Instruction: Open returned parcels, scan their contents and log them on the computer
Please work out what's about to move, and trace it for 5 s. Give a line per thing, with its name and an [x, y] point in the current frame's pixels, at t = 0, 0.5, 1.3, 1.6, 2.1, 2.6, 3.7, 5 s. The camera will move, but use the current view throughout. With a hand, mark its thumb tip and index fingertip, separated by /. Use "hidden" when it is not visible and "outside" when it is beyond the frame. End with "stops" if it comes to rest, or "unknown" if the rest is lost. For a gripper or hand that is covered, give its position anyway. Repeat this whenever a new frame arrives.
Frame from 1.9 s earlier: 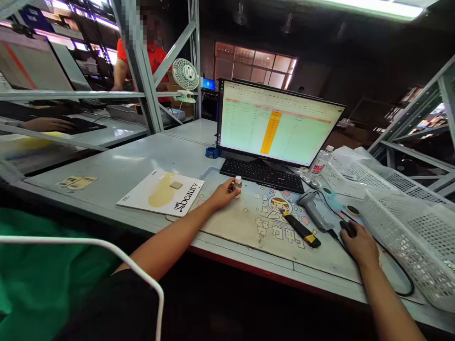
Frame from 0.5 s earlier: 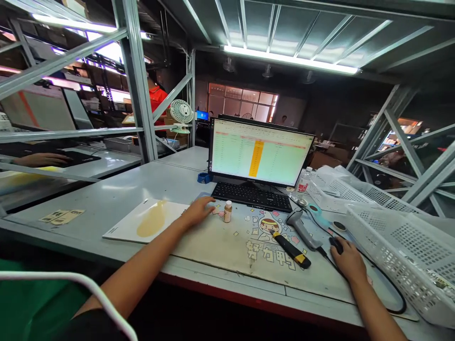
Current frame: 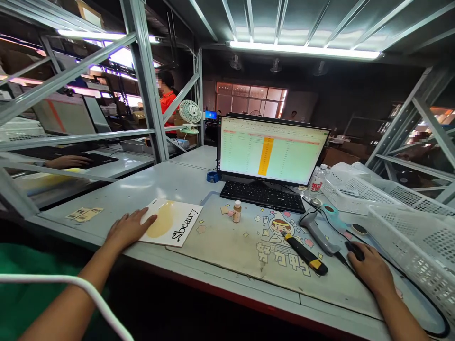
white and yellow cardboard envelope: [164, 223] [154, 231] [241, 261] [256, 286] [258, 289] [255, 292] [256, 317] [270, 309]
gray barcode scanner: [318, 232] [318, 232] [318, 232] [316, 230] [304, 223] [297, 226] outside outside
left hand: [154, 216]/[144, 210] [143, 224]/[136, 223] [210, 287]/[223, 265] [242, 321]/[268, 300] [232, 303]/[254, 286] [227, 299]/[250, 283] [217, 289]/[240, 285] [248, 301]/[267, 299]
right hand: [351, 251]/[351, 243] [350, 253]/[351, 246] [349, 244]/[351, 235] [323, 244]/[327, 235] [306, 232]/[311, 234] [299, 233]/[304, 233] [289, 305]/[282, 274] [290, 272]/[285, 274]

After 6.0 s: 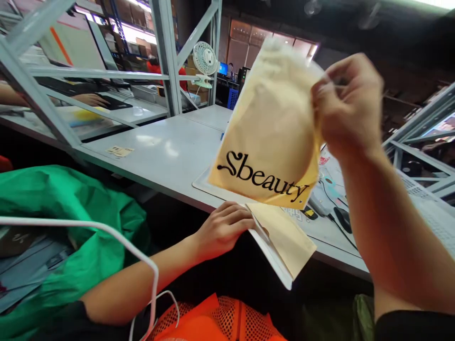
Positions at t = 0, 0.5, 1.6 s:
white and yellow cardboard envelope: [281, 241] [222, 246] [215, 235]
yellow Sbeauty plastic pouch: [274, 128] [219, 163] [210, 166]
left hand: [243, 222]/[255, 226] [187, 227]/[185, 227] [194, 195]/[195, 192]
right hand: [311, 84]/[316, 86] [235, 141]/[235, 140] [203, 228]/[203, 219]

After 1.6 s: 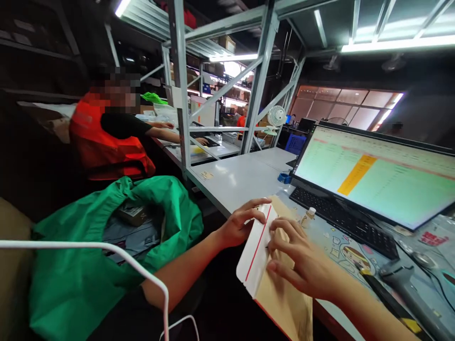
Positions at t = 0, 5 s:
yellow Sbeauty plastic pouch: [283, 207] [270, 206]
left hand: [264, 229]/[266, 226] [278, 219]/[277, 217]

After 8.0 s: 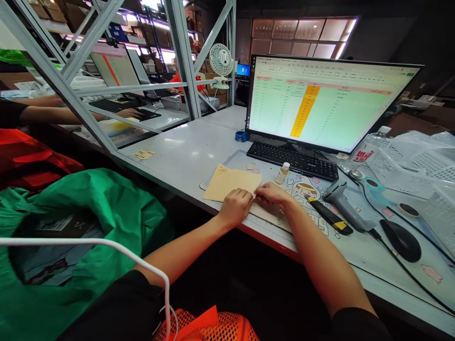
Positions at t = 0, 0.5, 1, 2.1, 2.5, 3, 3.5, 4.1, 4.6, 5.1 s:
yellow Sbeauty plastic pouch: [232, 185] [232, 186] [231, 191] [235, 195] [234, 194] [237, 189] [242, 185] [233, 182] [216, 184] [212, 179]
round beige silicone pad: hidden hidden hidden hidden hidden hidden hidden [254, 181] [251, 183] [259, 171]
left hand: [251, 198]/[251, 201] [252, 200]/[251, 206] [239, 211]/[237, 214] [219, 179]/[213, 174] [216, 177]/[213, 175] [219, 172]/[220, 174] [212, 166]/[214, 167] [206, 166]/[207, 167] [233, 185]/[227, 171] [235, 182]/[239, 168]
right hand: [252, 193]/[258, 198] [255, 190]/[260, 194] [261, 180]/[265, 187] [255, 198]/[253, 199] [248, 198]/[247, 201] [245, 194]/[244, 184] [251, 192]/[249, 190] [255, 186]/[258, 185] [254, 186]/[255, 184] [271, 167]/[271, 169]

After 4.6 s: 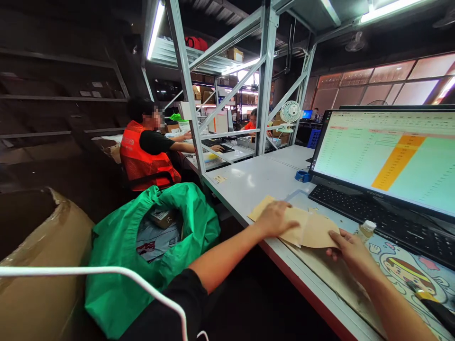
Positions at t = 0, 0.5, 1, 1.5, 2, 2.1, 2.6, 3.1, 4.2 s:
yellow Sbeauty plastic pouch: [279, 220] [276, 213] [287, 202] [304, 206] [284, 231] [283, 233] [292, 216] [270, 208] [277, 210]
round beige silicone pad: [318, 230] [333, 220] [352, 212] [331, 252] [318, 235] [318, 238] [330, 229] [337, 219] [320, 241]
left hand: [296, 226]/[291, 209] [301, 224]/[306, 210] [274, 171]/[279, 174] [283, 174]/[290, 178] [307, 219]/[315, 209] [306, 220]/[313, 210] [295, 198]/[290, 200] [294, 211]/[291, 206] [312, 228]/[305, 229]
right hand: [323, 235]/[323, 233] [353, 221]/[350, 222] [374, 221]/[371, 221] [349, 229]/[333, 225] [342, 227]/[328, 222] [342, 228]/[328, 223] [357, 225]/[346, 218] [357, 218]/[351, 219] [357, 229]/[357, 243]

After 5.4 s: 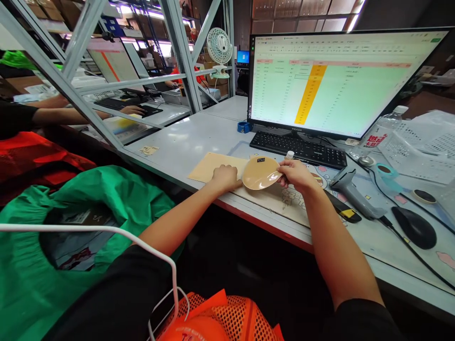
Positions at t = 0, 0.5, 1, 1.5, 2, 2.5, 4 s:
yellow Sbeauty plastic pouch: [212, 169] [214, 169] [215, 169] [214, 170] [216, 170] [220, 172] [242, 178]
left hand: [239, 181]/[234, 179] [232, 176]/[229, 179] [233, 176]/[229, 181] [236, 172]/[236, 176] [240, 174]/[237, 179] [249, 174]/[247, 173] [255, 146]/[254, 150]
right hand: [274, 169]/[275, 169] [276, 171]/[277, 170] [279, 170]/[278, 170] [274, 169]/[273, 170] [275, 172]/[275, 174] [266, 174]/[266, 173] [265, 160]/[267, 161]

